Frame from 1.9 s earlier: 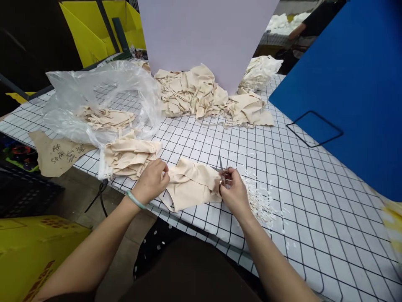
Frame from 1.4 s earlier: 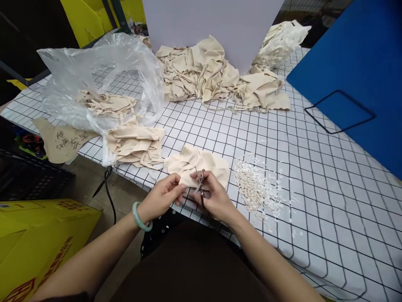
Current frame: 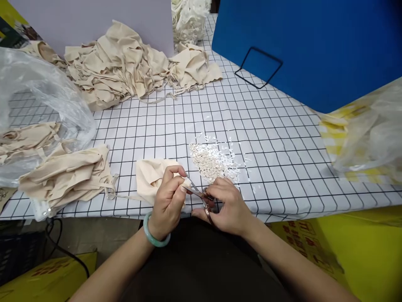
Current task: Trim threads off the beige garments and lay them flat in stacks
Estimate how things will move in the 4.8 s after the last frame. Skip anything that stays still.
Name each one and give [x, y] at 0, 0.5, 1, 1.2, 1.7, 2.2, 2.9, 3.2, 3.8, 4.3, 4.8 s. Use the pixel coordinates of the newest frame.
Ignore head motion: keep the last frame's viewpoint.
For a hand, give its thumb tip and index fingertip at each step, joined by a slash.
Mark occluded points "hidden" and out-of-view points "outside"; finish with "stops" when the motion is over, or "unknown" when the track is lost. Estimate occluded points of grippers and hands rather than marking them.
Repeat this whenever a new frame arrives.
metal scissors: [202, 195] [203, 195] [206, 194] [214, 192] [216, 186] [189, 172] [178, 168] [161, 193] [181, 193] [188, 199] [188, 200]
beige garment: [157, 178] [157, 177] [159, 177] [161, 176] [169, 185] [176, 182] [168, 185] [155, 186] [166, 193] [149, 192] [150, 190]
left hand: [184, 183]/[191, 196] [190, 185]/[196, 197] [197, 185]/[203, 196] [204, 181]/[208, 192] [148, 199]/[153, 198] [139, 206]/[138, 210] [139, 217]/[147, 224] [137, 212]/[149, 217] [145, 192]/[160, 200] [169, 197]/[181, 205] [173, 198]/[184, 207]
right hand: [191, 211]/[211, 208] [191, 209]/[211, 207] [196, 206]/[216, 208] [204, 197]/[223, 207] [200, 192]/[207, 185] [179, 183]/[181, 173] [171, 180]/[170, 169] [151, 207]/[154, 196] [165, 208]/[178, 198] [175, 220]/[200, 215] [174, 220]/[199, 216]

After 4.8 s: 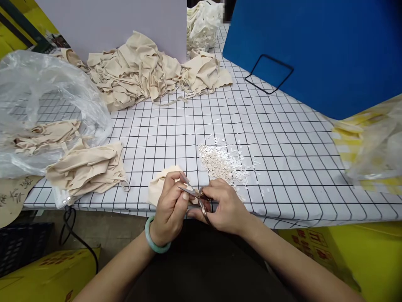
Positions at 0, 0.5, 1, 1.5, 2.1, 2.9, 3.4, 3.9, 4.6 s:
metal scissors: [199, 195] [221, 193] [222, 190] [151, 50] [144, 151] [182, 176] [182, 166] [172, 160] [175, 170]
beige garment: [161, 185] [167, 185] [182, 191] [154, 87] [137, 55] stops
beige garment: [87, 168] [87, 168] [87, 168] [87, 168] [92, 172] [158, 167] [164, 170] [164, 174] [162, 180]
left hand: [186, 192]/[196, 201] [212, 186]/[218, 196] [176, 198]/[173, 178] [133, 91]/[133, 78] [99, 164]/[104, 156] [130, 154]/[138, 142] [136, 153]/[140, 151] [150, 182]/[149, 178] [150, 185]/[163, 191]
right hand: [185, 213]/[209, 211] [209, 198]/[231, 211] [210, 196]/[214, 178] [152, 88]/[153, 81] [127, 158]/[139, 148] [183, 180]/[183, 180] [173, 167]/[177, 164] [159, 166]/[160, 158] [159, 182]/[164, 177]

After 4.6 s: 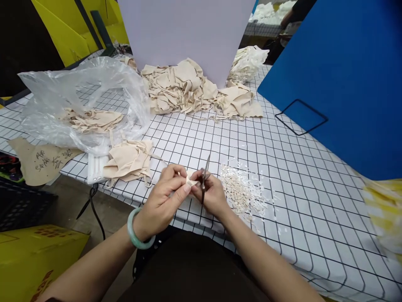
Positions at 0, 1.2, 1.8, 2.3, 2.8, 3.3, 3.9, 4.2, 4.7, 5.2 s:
metal scissors: [204, 179] [223, 207] [225, 207] [251, 205] [248, 191] [213, 167] [200, 177] [202, 185] [217, 199] [218, 200]
beige garment: [192, 185] [196, 185] [193, 184] [198, 182] [194, 197] [190, 186] [188, 190] [190, 193] [201, 197] [201, 191]
left hand: [191, 185]/[199, 194] [217, 196]/[221, 211] [223, 199]/[225, 213] [252, 198]/[247, 211] [181, 179]/[185, 175] [178, 182]/[177, 173] [188, 181]/[192, 195] [192, 176]/[201, 189] [208, 186]/[213, 201] [212, 189]/[216, 206]
right hand: [187, 186]/[192, 182] [210, 219]/[232, 223] [212, 218]/[234, 225] [241, 208]/[259, 225] [226, 193]/[239, 191] [194, 171]/[201, 167] [183, 186]/[189, 183] [184, 192]/[190, 190] [203, 210]/[222, 213] [203, 210]/[221, 215]

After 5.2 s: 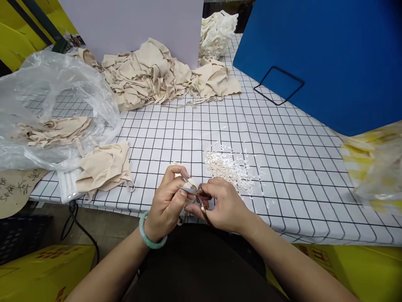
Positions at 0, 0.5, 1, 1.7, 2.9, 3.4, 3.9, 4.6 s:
metal scissors: [199, 194] [213, 194] [236, 194] [164, 138] [192, 161] [190, 165] [188, 151] [185, 182]
beige garment: [182, 186] [172, 180] [175, 179] [171, 153] [144, 58] stops
beige garment: [104, 167] [104, 167] [104, 167] [104, 167] [153, 153] [164, 151] [154, 161] [169, 197]
left hand: [185, 186]/[192, 203] [207, 186]/[211, 202] [219, 187]/[218, 202] [151, 145]/[156, 137] [151, 158]/[153, 148] [151, 175]/[151, 175] [157, 184]/[166, 192] [158, 181]/[171, 189]
right hand: [184, 208]/[204, 207] [200, 202]/[222, 212] [223, 200]/[239, 208] [170, 143]/[164, 138] [180, 166]/[188, 163] [178, 171]/[189, 167] [172, 167]/[178, 157] [176, 193]/[184, 183]

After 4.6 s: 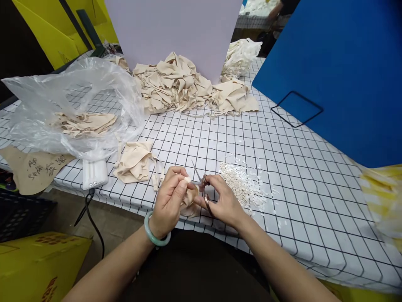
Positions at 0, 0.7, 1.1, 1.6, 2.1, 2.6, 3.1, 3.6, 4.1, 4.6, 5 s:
metal scissors: [203, 186] [216, 205] [217, 205] [226, 205] [262, 204] [188, 185] [185, 162] [196, 170] [180, 176] [208, 195] [207, 197]
beige garment: [187, 197] [180, 183] [180, 182] [181, 182] [196, 189] [181, 194] [186, 189] [180, 188] [173, 200] [186, 195] [186, 196]
left hand: [184, 179]/[193, 189] [200, 193]/[208, 199] [204, 195]/[213, 202] [215, 196]/[223, 204] [210, 198]/[210, 199] [173, 170]/[173, 172] [172, 186]/[171, 194] [179, 185]/[183, 200] [166, 170]/[174, 183] [195, 183]/[199, 198] [198, 188]/[201, 203]
right hand: [193, 195]/[201, 187] [206, 219]/[225, 221] [206, 218]/[226, 221] [216, 214]/[238, 225] [242, 203]/[253, 200] [182, 189]/[186, 181] [182, 172]/[182, 164] [178, 179]/[184, 169] [165, 188]/[169, 180] [196, 209]/[213, 208] [197, 212]/[216, 212]

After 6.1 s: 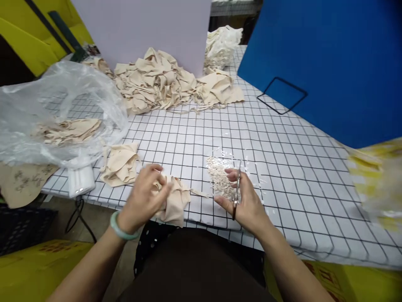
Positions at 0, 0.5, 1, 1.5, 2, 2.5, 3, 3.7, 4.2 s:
metal scissors: [237, 190] [166, 120] [144, 152] [165, 185] [186, 163] [182, 197] [192, 200] [193, 202] [205, 195]
beige garment: [173, 200] [171, 145] [151, 79] stops
beige garment: [120, 164] [120, 164] [122, 166] [136, 165] [158, 168] [153, 170] [157, 171] stops
left hand: [173, 183]/[169, 186] [143, 124]/[147, 120] [141, 176]/[147, 172] [144, 166]/[152, 174] [158, 186]/[166, 193] [162, 180]/[171, 192] [176, 191]/[181, 205] [182, 194]/[188, 204] [193, 194]/[195, 206]
right hand: [210, 195]/[221, 177] [162, 132]/[162, 125] [140, 161]/[143, 154] [157, 185]/[161, 182] [173, 174]/[175, 167] [165, 204]/[172, 199] [177, 216]/[197, 214] [179, 214]/[200, 216] [194, 200]/[213, 210]

